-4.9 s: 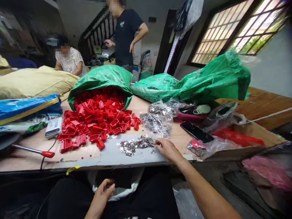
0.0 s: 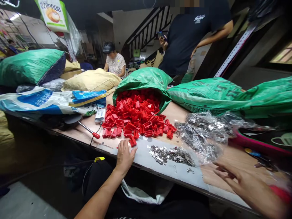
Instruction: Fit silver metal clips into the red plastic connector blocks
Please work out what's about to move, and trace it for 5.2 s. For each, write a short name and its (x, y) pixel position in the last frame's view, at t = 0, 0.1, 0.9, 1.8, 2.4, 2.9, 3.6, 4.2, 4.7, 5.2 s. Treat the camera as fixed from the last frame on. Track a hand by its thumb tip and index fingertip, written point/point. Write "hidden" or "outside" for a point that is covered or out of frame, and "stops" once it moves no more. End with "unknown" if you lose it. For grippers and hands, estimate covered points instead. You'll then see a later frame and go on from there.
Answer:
red plastic connector block: (133, 141) (132, 141) (137, 158) (141, 164) (146, 168) (148, 172) (148, 175) (148, 182) (146, 185) (136, 164)
silver metal clip: hidden hidden hidden hidden (171, 166) (157, 170) (154, 172) hidden hidden hidden
left hand: (135, 146)/(131, 139) (137, 143)/(132, 136) (138, 160)/(138, 155) (143, 168)/(139, 158) (147, 173)/(141, 160) (149, 176)/(147, 168) (149, 180)/(147, 171) (150, 187)/(151, 178) (147, 191)/(145, 178) (137, 165)/(133, 155)

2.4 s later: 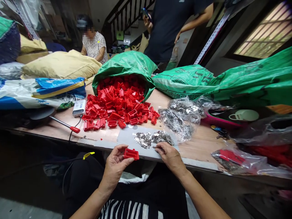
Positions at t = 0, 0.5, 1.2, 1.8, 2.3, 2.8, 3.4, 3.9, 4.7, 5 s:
red plastic connector block: (131, 154) (133, 157) (133, 160) (133, 166) (131, 169) (121, 151) (120, 149) (125, 151) (124, 146) (125, 145)
small yellow-handled screwdriver: hidden hidden hidden (148, 158) (146, 163) hidden hidden (143, 144) (137, 147) (135, 148)
silver metal clip: (155, 148) (141, 154) (139, 156) hidden hidden hidden hidden hidden hidden hidden
left hand: (132, 158)/(127, 147) (134, 161)/(132, 153) (134, 163)/(132, 156) (135, 170)/(136, 162) (132, 174)/(130, 163) (122, 152)/(118, 144) (125, 151)/(121, 144) (129, 155)/(126, 145) (128, 150)/(128, 139) (129, 150)/(131, 141)
right hand: (158, 148)/(156, 148) (145, 153)/(143, 154) (141, 156)/(138, 158) (138, 163)/(141, 160) (138, 167)/(137, 162) (136, 133)/(136, 132) (129, 139)/(131, 137) (132, 147)/(133, 145) (138, 148)/(133, 142) (135, 149)/(132, 146)

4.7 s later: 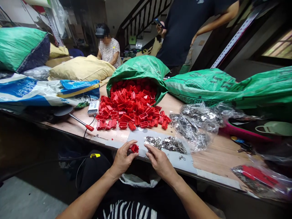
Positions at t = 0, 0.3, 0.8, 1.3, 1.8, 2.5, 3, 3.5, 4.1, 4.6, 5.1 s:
red plastic connector block: (134, 148) (135, 148) (135, 148) (135, 149) (135, 153) (138, 159) (133, 171) hidden hidden hidden hidden
red plastic connector block: hidden hidden hidden hidden hidden hidden (145, 125) (145, 125) (136, 163) (146, 170) (147, 167)
small yellow-handled screwdriver: (147, 151) (145, 152) (143, 154) (140, 154) (142, 159) hidden hidden hidden (145, 163) (163, 165) (181, 167)
silver metal clip: hidden hidden hidden hidden hidden hidden hidden hidden hidden (181, 157) (167, 160)
left hand: (138, 153)/(138, 142) (138, 153)/(141, 144) (139, 154)/(141, 145) (139, 154)/(140, 147) (135, 147)/(134, 148) (134, 152)/(138, 154) (138, 165)/(133, 169) (137, 173)/(134, 162) (144, 168)/(141, 155) (150, 176)/(146, 162) (150, 174)/(148, 161)
right hand: (148, 152)/(143, 146) (145, 153)/(141, 150) (144, 154)/(141, 153) (143, 154)/(140, 155) (146, 159)/(142, 151) (144, 162)/(138, 156) (157, 161)/(150, 157) (147, 132)/(143, 131) (144, 173)/(136, 170) (185, 158)/(182, 156) (171, 163)/(171, 163)

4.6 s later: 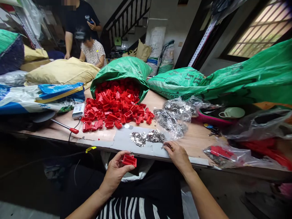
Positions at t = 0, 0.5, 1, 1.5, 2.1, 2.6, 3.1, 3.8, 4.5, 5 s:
red plastic connector block: (129, 161) (130, 158) (131, 162) (133, 167) (135, 175) (127, 169) (118, 155) (117, 151) (121, 145) (123, 147)
small yellow-handled screwdriver: (144, 154) (159, 153) (155, 157) (150, 161) (149, 168) (140, 163) hidden hidden (137, 141) hidden
silver metal clip: (163, 147) (148, 149) (136, 158) hidden hidden hidden hidden hidden hidden hidden
left hand: (134, 166)/(130, 154) (134, 164)/(131, 153) (134, 165)/(135, 155) (136, 171)/(137, 160) (137, 177)/(141, 168) (132, 175)/(131, 164) (121, 158)/(119, 149) (119, 153)/(118, 143) (124, 149)/(123, 138) (125, 149)/(123, 138)
right hand: (166, 146)/(164, 145) (151, 151)/(152, 152) (139, 160)/(135, 162) (141, 163)/(143, 164) (142, 170)/(143, 164) (136, 168)/(136, 163) (133, 136)/(132, 136) (135, 134)/(134, 134) (128, 143)/(130, 144) (129, 142)/(131, 146)

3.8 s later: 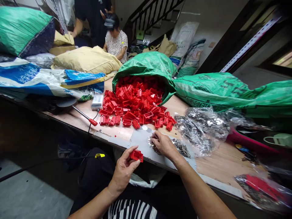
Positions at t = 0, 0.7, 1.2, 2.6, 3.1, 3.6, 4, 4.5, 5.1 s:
red plastic connector block: (137, 156) (142, 151) (144, 154) (141, 148) (140, 149) (138, 148) (142, 158) (144, 163) hidden
small yellow-handled screwdriver: hidden (159, 150) hidden (145, 154) (145, 154) hidden hidden hidden hidden
left hand: (139, 159)/(138, 147) (146, 156)/(144, 142) (147, 157)/(144, 143) (143, 154)/(147, 144) (144, 155)/(147, 149) (145, 153)/(143, 144) (139, 152)/(142, 153) (142, 155)/(144, 158) (141, 168)/(137, 158)
right hand: (153, 139)/(153, 139) (149, 149)/(150, 150) (152, 150)/(152, 154) (150, 155)/(146, 155) (149, 155)/(146, 157) (152, 155)/(148, 153) (148, 164)/(143, 153) (151, 163)/(144, 159) (175, 146)/(172, 141)

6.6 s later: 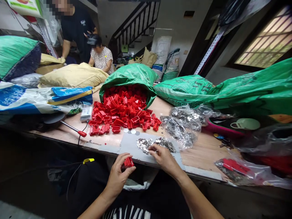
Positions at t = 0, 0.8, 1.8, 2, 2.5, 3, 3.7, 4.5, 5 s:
red plastic connector block: (128, 162) (130, 164) (132, 162) (134, 162) (134, 168) (133, 168) (138, 168) (135, 175) (131, 166)
silver metal clip: hidden (160, 152) (146, 157) (141, 159) (139, 163) hidden hidden hidden hidden
left hand: (134, 166)/(132, 157) (131, 163)/(130, 155) (136, 168)/(131, 156) (134, 163)/(135, 151) (133, 162)/(139, 163) (132, 161)/(138, 156) (137, 167)/(141, 162) (139, 182)/(141, 170) (133, 169)/(132, 155)
right hand: (150, 151)/(148, 151) (163, 153)/(160, 151) (149, 158)/(149, 159) (145, 159)/(143, 159) (143, 163)/(139, 165) (144, 157)/(142, 158) (141, 166)/(146, 166) (141, 172)/(143, 169) (147, 145)/(146, 145)

